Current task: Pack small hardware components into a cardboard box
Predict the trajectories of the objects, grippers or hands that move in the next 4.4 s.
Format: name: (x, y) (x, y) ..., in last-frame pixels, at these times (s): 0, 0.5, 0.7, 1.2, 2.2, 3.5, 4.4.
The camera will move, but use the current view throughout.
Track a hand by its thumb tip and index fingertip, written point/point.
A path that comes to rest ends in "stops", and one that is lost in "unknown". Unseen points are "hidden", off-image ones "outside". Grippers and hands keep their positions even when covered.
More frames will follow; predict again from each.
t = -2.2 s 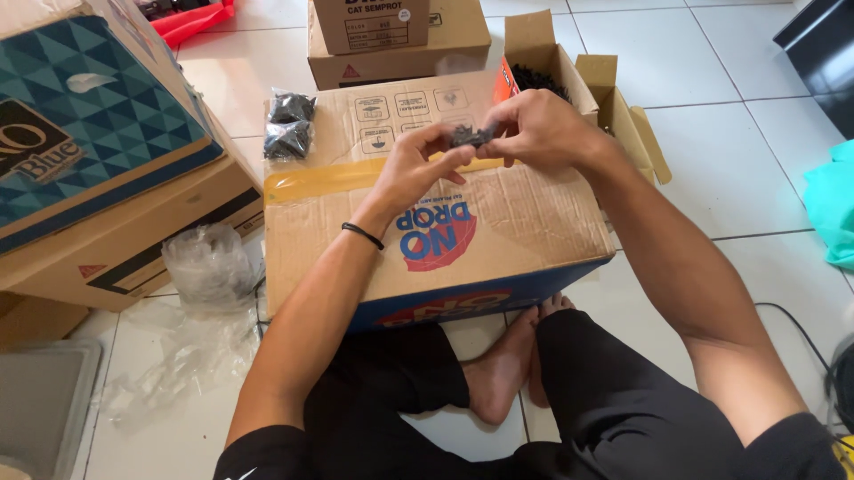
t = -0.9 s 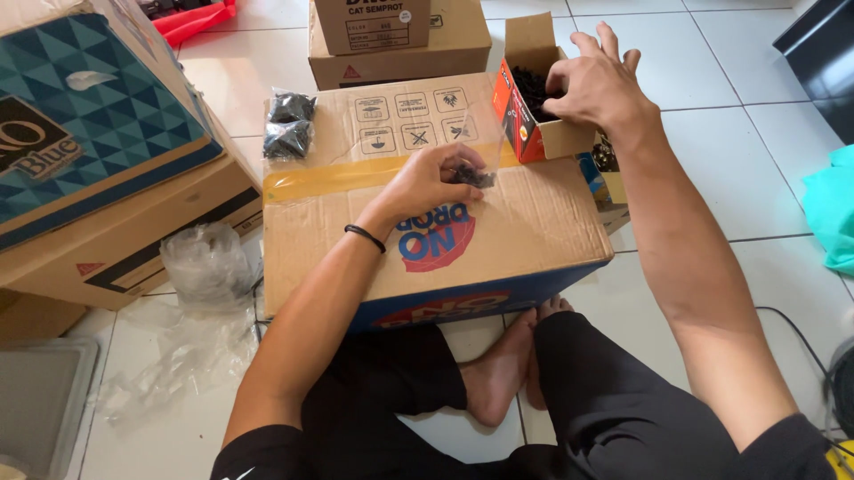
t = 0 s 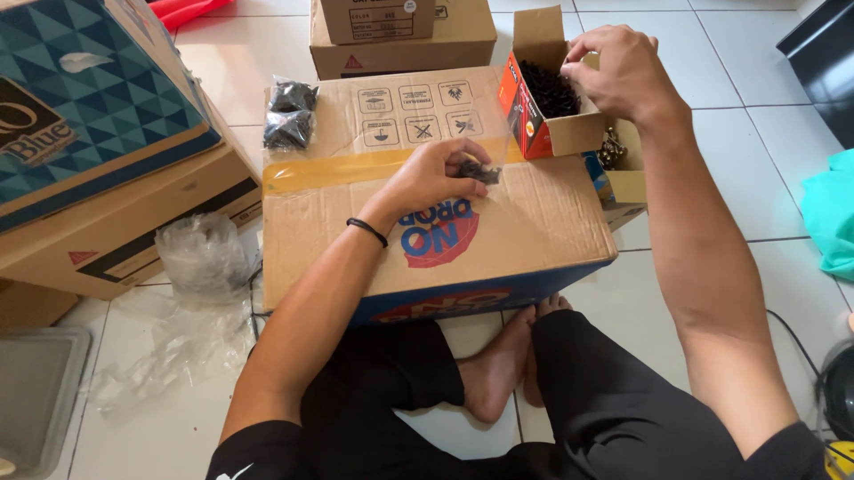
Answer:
small clear plastic bag of black screws: (476, 171) (478, 171) (478, 172) (479, 168) (482, 152) (479, 157) (471, 159)
left hand: (484, 193)/(486, 169) (483, 192)/(489, 168) (484, 192)/(489, 168) (476, 186)/(493, 170) (483, 170)/(484, 154) (483, 177)/(476, 161) (489, 181)/(487, 170)
right hand: (563, 69)/(568, 72) (509, 85)/(503, 83) (502, 100)/(498, 96) (497, 149)/(508, 149) (502, 126)/(513, 127) (501, 128)/(492, 105) (564, 105)/(563, 96)

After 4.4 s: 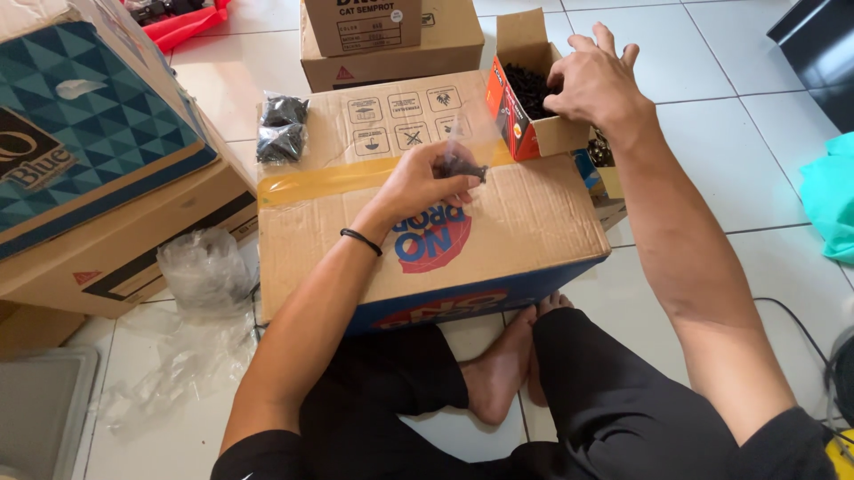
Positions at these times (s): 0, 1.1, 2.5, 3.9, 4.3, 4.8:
right hand: (551, 104)/(549, 96) (525, 68)/(530, 69) (544, 108)/(552, 101) (516, 105)/(506, 100) (507, 112)/(504, 107) (494, 143)/(506, 139)

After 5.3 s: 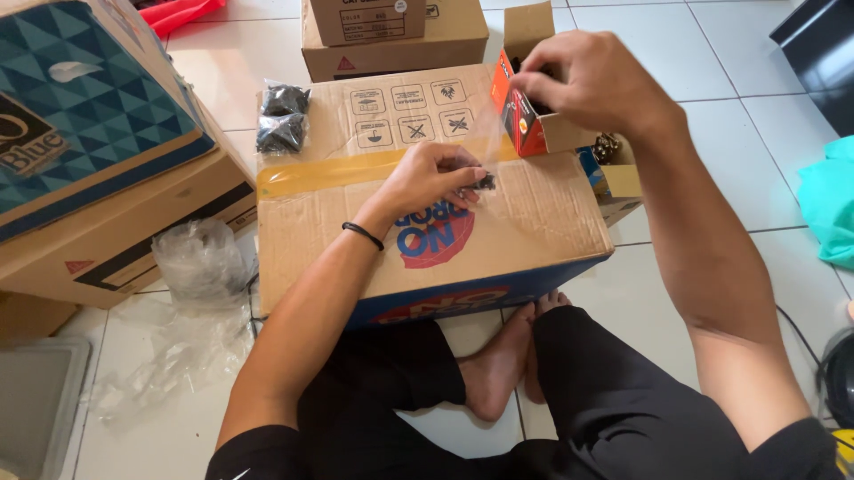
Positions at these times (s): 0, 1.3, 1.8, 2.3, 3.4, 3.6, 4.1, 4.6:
left hand: (483, 175)/(480, 180) (484, 200)/(493, 189) (485, 200)/(494, 190) (484, 194)/(490, 185) (484, 189)/(493, 181) (484, 189)/(494, 179) (489, 192)/(490, 183) (482, 190)/(484, 187)
right hand: (519, 83)/(526, 88) (551, 109)/(547, 104) (554, 100)/(552, 107) (559, 62)/(564, 63) (498, 163)/(503, 160) (499, 175)/(494, 168) (482, 191)/(487, 188) (464, 179)/(472, 187)

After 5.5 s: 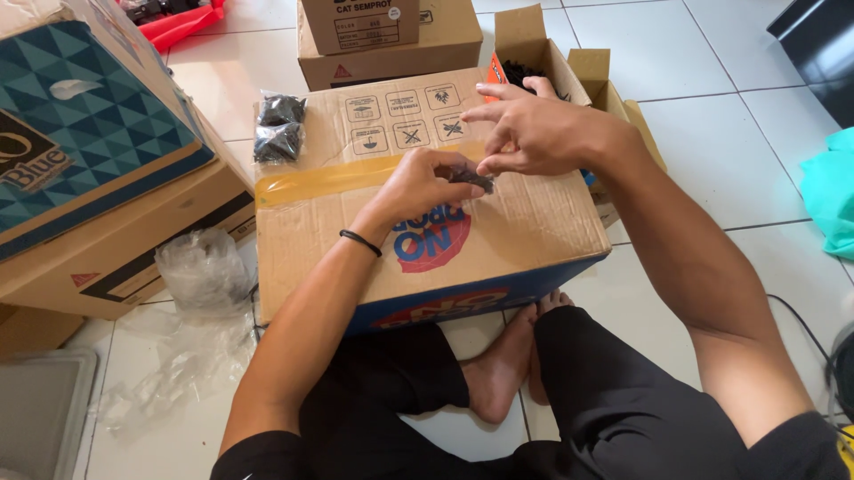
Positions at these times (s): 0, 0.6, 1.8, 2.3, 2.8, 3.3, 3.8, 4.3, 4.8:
right hand: (481, 168)/(490, 178) (467, 183)/(473, 186) (462, 166)/(477, 174) (471, 172)/(474, 176) (542, 91)/(547, 81) (532, 93)/(525, 76) (537, 91)/(528, 82) (540, 91)/(537, 92) (548, 96)/(542, 99)

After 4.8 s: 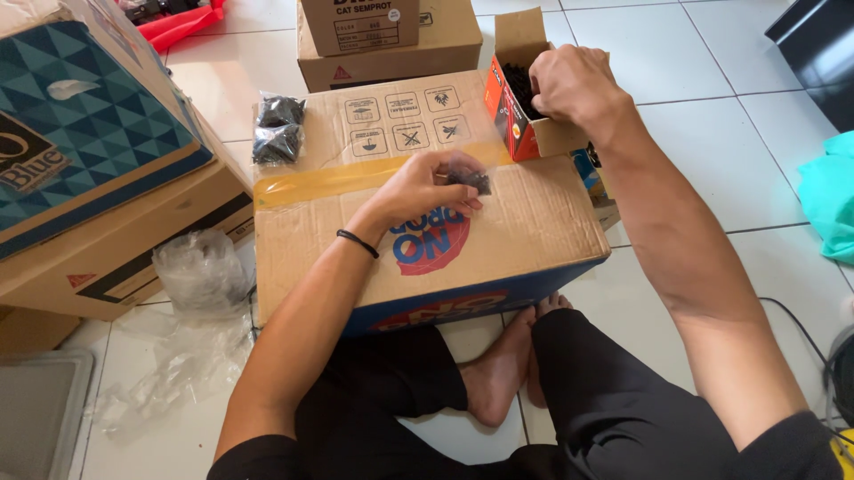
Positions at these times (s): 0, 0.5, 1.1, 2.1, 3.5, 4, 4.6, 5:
right hand: (549, 98)/(543, 101) (558, 94)/(550, 99) (553, 87)/(554, 91) (484, 104)/(488, 98) (455, 160)/(483, 168) (453, 178)/(492, 190) (454, 178)/(456, 183) (453, 178)/(460, 191)

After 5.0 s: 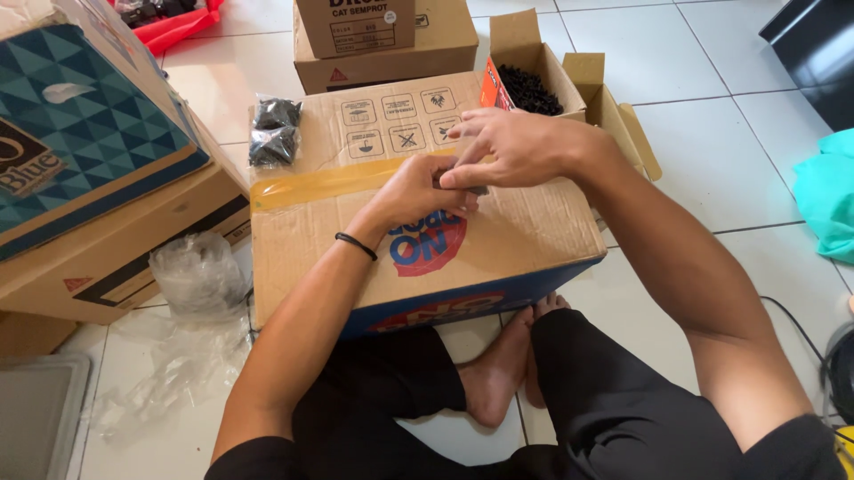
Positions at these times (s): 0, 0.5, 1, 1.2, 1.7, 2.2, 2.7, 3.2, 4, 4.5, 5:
right hand: (449, 181)/(456, 194) (463, 168)/(480, 174) (455, 182)/(480, 196) (455, 177)/(476, 189) (484, 94)/(509, 108) (528, 100)/(536, 91) (525, 100)/(534, 101) (533, 95)/(541, 97) (484, 103)/(488, 103) (467, 170)/(483, 163) (456, 173)/(481, 182)

